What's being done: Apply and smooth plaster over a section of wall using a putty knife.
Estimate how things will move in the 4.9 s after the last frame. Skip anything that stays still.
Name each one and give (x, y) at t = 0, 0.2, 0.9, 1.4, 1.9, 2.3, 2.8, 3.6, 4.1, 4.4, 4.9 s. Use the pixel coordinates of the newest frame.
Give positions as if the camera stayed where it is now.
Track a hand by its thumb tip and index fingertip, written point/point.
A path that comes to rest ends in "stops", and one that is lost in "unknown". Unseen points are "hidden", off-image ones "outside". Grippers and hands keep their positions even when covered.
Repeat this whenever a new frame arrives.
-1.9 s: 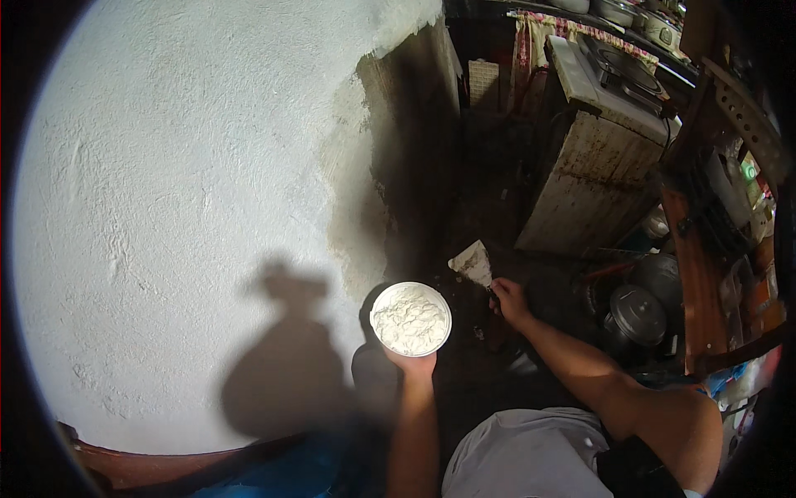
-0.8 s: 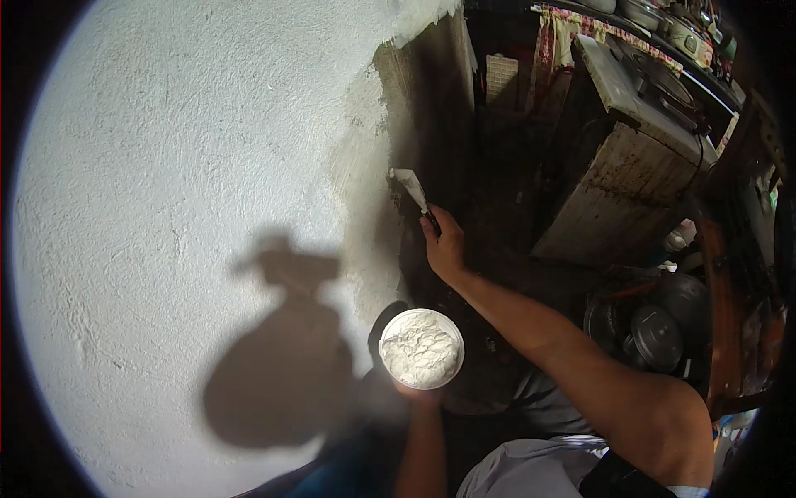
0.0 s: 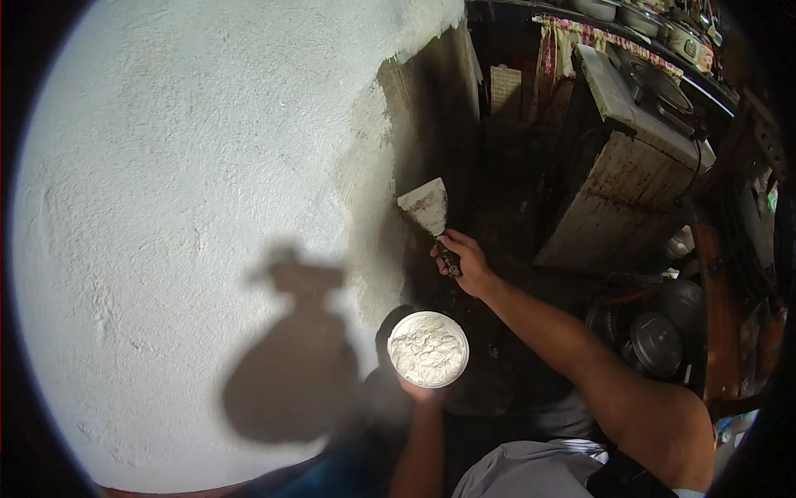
white tub of plaster: (428, 350) (430, 348) (432, 344) (437, 340) (423, 350) (414, 402) (420, 433) hidden hidden hidden hidden
putty knife with dark handle: (429, 213) (432, 206) (396, 210) (443, 214) (474, 237) (494, 279) (479, 300) (408, 231) (417, 236) (403, 222) (425, 220)
left hand: (396, 359)/(413, 331) (398, 355)/(413, 329) (398, 352)/(411, 326) (404, 349)/(421, 322) (392, 360)/(410, 330) (377, 411)/(408, 378) (378, 440)/(407, 413) unknown
right hand: (443, 236)/(434, 236) (443, 228)/(434, 228) (406, 234)/(407, 215) (465, 231)/(454, 236) (495, 260)/(481, 259) (505, 303)/(496, 296) (493, 319)/(490, 304) (419, 239)/(421, 235) (425, 242)/(425, 237) (413, 232)/(418, 228) (440, 225)/(446, 218)

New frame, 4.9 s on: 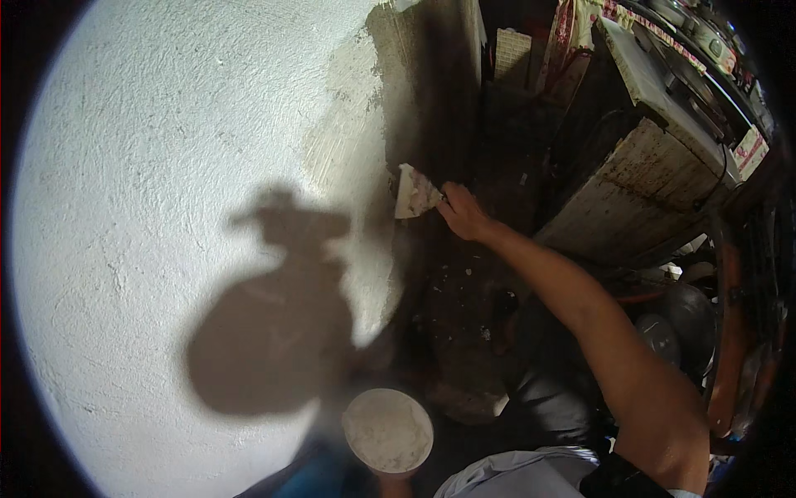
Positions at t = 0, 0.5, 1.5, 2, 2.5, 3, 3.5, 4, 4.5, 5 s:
putty knife with dark handle: (419, 194) (413, 189) (390, 186) (389, 185) (392, 161) (417, 174) (388, 145) (377, 122) (406, 139) (405, 137)
right hand: (436, 202)/(443, 193) (431, 195)/(439, 189) (406, 196)/(414, 192) (404, 194)/(413, 191) (415, 174)/(423, 168) (432, 181)/(438, 179) (402, 159)/(409, 154) (406, 138)/(416, 133) (425, 151)/(435, 150) (422, 148)/(434, 147)

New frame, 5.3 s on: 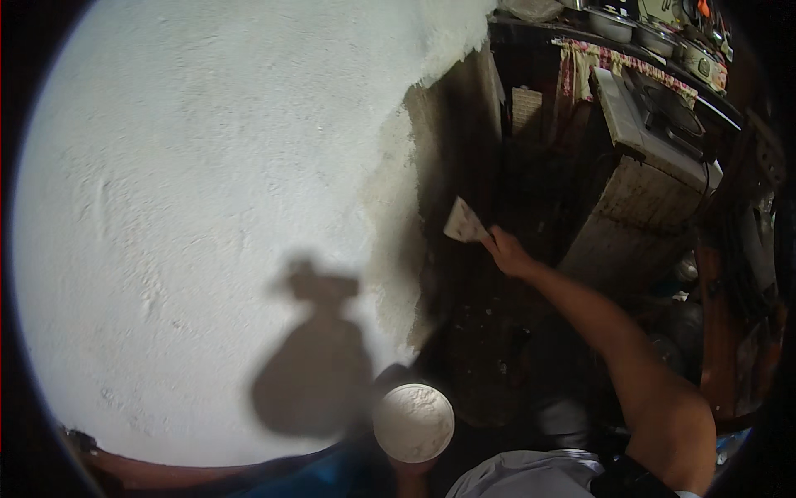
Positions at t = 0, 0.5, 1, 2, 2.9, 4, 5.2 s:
white tub of plaster: (413, 423) (429, 388) (450, 350) (453, 357) (453, 353) stops
putty knife with dark handle: (468, 224) (505, 317) (502, 292) (438, 171) (428, 165) (439, 177) (421, 177)
left hand: (379, 430)/(406, 406) (393, 399)/(422, 369) (417, 356)/(443, 329) (418, 366)/(436, 344) (419, 361)/(440, 338) stops
right hand: (482, 240)/(490, 238) (515, 333)/(521, 322) (517, 305)/(522, 293) (445, 189)/(449, 195) (446, 181)/(453, 180) (454, 195)/(454, 185) (448, 196)/(440, 185)

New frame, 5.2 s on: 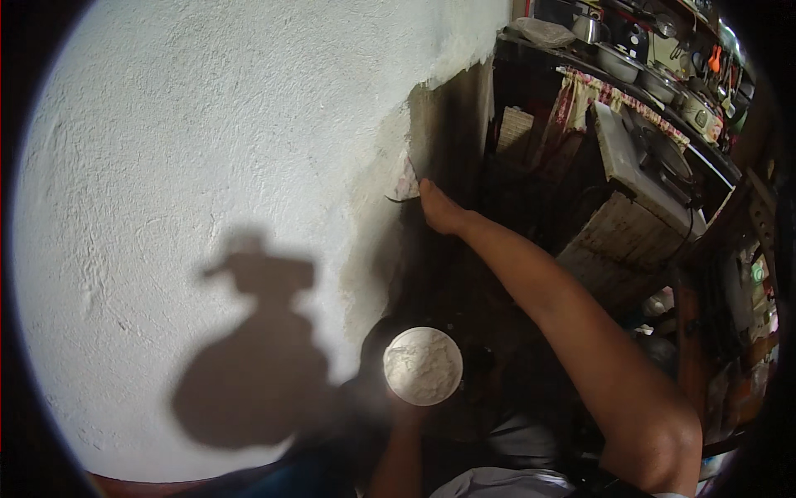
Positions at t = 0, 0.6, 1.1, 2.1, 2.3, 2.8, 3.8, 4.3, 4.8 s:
putty knife with dark handle: (405, 182) (407, 177) (433, 178) (485, 329) (482, 333) (493, 304) (440, 353) (436, 356) (443, 353)
right hand: (430, 205)/(424, 193) (435, 201)/(429, 189) (451, 201)/(448, 189) (497, 355)/(489, 355) (495, 357)/(492, 355) (503, 334)/(503, 324) (469, 376)/(470, 358) (466, 377)/(466, 361) (476, 371)/(472, 359)

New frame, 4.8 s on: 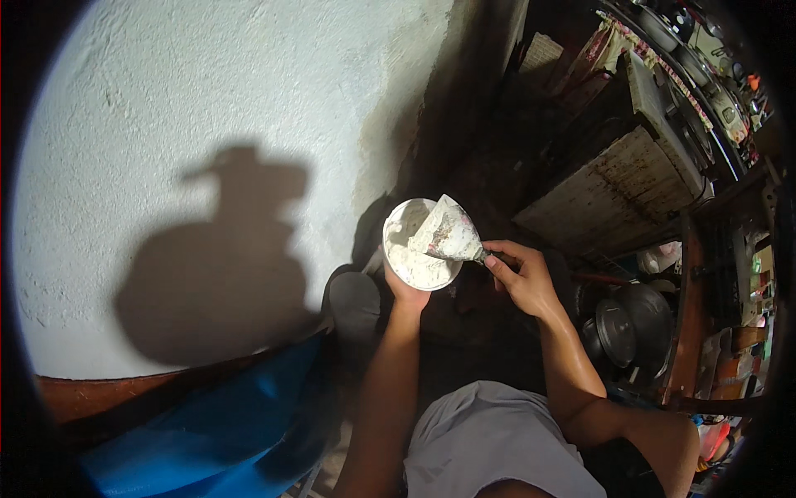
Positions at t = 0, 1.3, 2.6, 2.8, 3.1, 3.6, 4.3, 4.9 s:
white tub of plaster: (420, 245) (335, 344) (345, 341) (345, 343) stops
putty knife with dark handle: (453, 235) (473, 220) (421, 246) (410, 238) (399, 233) (394, 228) (398, 225) (401, 218)
left hand: (379, 246)/(405, 220) (306, 354)/(328, 324) (310, 349)/(336, 319) (314, 352)/(337, 324) (319, 351)/(346, 326) stops
right hand: (487, 259)/(482, 247) (482, 250)/(473, 246) (438, 264)/(434, 263) (422, 253)/(419, 254) (407, 247)/(407, 249) (398, 237)/(399, 239) (409, 232)/(407, 237) (416, 225)/(415, 229)

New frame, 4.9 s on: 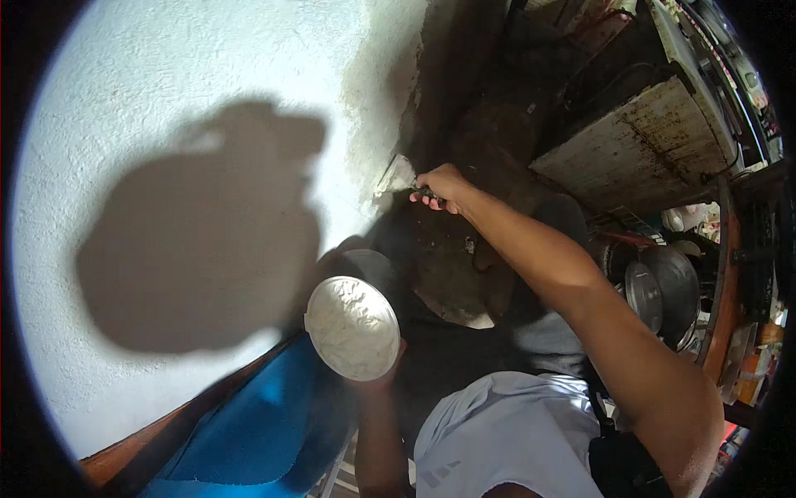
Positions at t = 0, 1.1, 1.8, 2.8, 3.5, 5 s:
white tub of plaster: (353, 329) (350, 330) (345, 346) (340, 353) stops
putty knife with dark handle: (399, 178) (426, 214) (392, 210) (382, 191) (375, 193) (374, 210)
left hand: (323, 342)/(347, 311) (321, 343)/(345, 315) (316, 357)/(343, 326) (321, 358)/(343, 334) (320, 355)/(346, 330) (319, 351)/(346, 326)
right hand: (418, 184)/(416, 189) (439, 225)/(433, 235) (421, 206)/(415, 200) (402, 198)/(401, 194) (397, 198)/(396, 190) (398, 214)/(403, 202)

